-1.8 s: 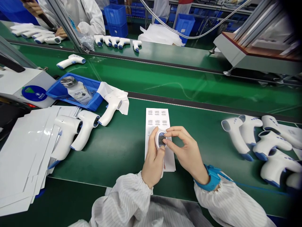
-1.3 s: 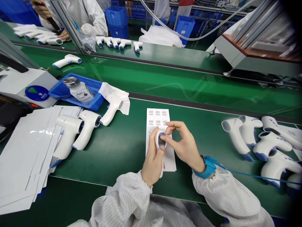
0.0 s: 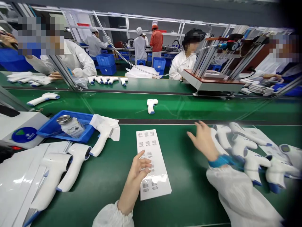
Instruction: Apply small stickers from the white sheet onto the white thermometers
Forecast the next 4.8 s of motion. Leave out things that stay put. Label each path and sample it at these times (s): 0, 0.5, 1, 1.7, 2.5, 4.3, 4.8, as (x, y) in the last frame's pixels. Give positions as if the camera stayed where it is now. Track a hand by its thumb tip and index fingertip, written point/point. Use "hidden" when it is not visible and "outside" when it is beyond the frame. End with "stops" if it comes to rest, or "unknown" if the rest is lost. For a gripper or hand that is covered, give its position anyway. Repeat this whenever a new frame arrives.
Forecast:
white and blue thermometer: (218, 144) (150, 164) (146, 167) (145, 166) (147, 165) hidden (146, 165)
small clear sticker: hidden hidden hidden (150, 151) (146, 156) stops
left hand: (147, 165)/(144, 151) (157, 158)/(138, 146) (152, 160)/(140, 147) (150, 161)/(140, 146) (151, 162)/(142, 146) unknown
right hand: (189, 133)/(194, 124) (158, 176)/(153, 164) (160, 180)/(153, 176) (150, 154)/(150, 156) (148, 153)/(149, 154) (148, 153)/(147, 154) (146, 152)/(147, 152)

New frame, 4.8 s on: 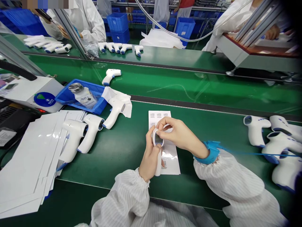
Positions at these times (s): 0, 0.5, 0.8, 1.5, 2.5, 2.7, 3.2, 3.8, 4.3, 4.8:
white and blue thermometer: (158, 146) (157, 147) (157, 139) (161, 155) (156, 143) (161, 119) (162, 73) stops
white and blue thermometer: hidden hidden hidden (248, 88) (248, 88) (248, 88) (208, 105) (171, 120) (151, 148) (154, 144)
left hand: (159, 142)/(154, 127) (155, 134)/(154, 128) (157, 136)/(154, 127) (165, 148)/(155, 126) (169, 152)/(147, 122) (166, 135)/(140, 110) unknown
right hand: (159, 133)/(160, 133) (164, 130)/(164, 134) (164, 141)/(168, 146) (164, 138)/(165, 128) (157, 148)/(153, 128) (157, 135)/(153, 135) unknown

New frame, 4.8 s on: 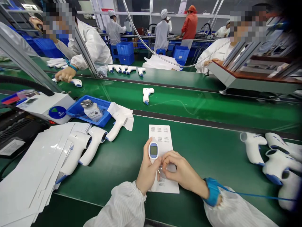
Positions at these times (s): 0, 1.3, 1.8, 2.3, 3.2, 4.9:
small clear sticker: hidden (162, 181) (162, 180) (157, 151) stops
left hand: (162, 153)/(152, 139) (156, 160)/(148, 142) (158, 153)/(146, 137) (163, 160)/(154, 140) (161, 161)/(154, 140) (156, 159)/(152, 140)
right hand: (166, 170)/(166, 172) (165, 160)/(162, 156) (166, 181)/(166, 185) (161, 150)/(161, 152) (160, 147)/(159, 149) (155, 152)/(153, 143)

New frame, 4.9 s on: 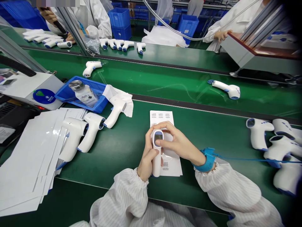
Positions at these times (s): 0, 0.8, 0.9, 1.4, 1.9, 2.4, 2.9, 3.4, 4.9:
left hand: (158, 147)/(154, 127) (163, 154)/(155, 127) (163, 154)/(155, 127) (163, 154)/(155, 128) (163, 154)/(154, 127) (163, 154)/(154, 128) (164, 153)/(154, 127) (163, 154)/(154, 127) (162, 141)/(153, 127)
right hand: (157, 140)/(155, 130) (161, 140)/(165, 144) (163, 139)/(168, 137) (161, 140)/(163, 142) (162, 141)/(165, 135) (162, 139)/(164, 133) (161, 147)/(162, 141) (161, 139)/(164, 134) (161, 137)/(164, 129)

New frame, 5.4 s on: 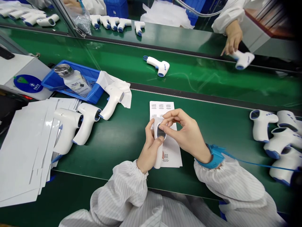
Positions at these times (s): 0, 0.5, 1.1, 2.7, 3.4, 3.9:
white and blue thermometer: (159, 138) (157, 137) (171, 25) (155, 31) stops
white and blue thermometer: (158, 66) (158, 66) (158, 66) (149, 140) (160, 134) (160, 132)
white and blue thermometer: (241, 59) (241, 59) (241, 59) (228, 122) (238, 125) (238, 125)
small clear sticker: hidden hidden hidden hidden (169, 115) (166, 132)
right hand: (162, 126)/(164, 120) (155, 138)/(156, 119) (156, 66)/(163, 61) (232, 111)/(222, 104) (169, 112)/(169, 114) (168, 134)/(171, 137)

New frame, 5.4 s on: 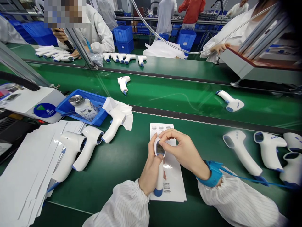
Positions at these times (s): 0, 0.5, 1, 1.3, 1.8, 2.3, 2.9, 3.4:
white and blue thermometer: hidden (159, 161) (160, 161) (159, 160) (154, 146) (150, 146) (149, 145) (156, 162)
right hand: (163, 143)/(162, 145) (163, 143)/(162, 145) (163, 143)/(163, 145) (164, 138)/(163, 141) (164, 151)/(168, 155) (165, 147)/(165, 140) (161, 155)/(164, 148) (155, 153)/(156, 139)

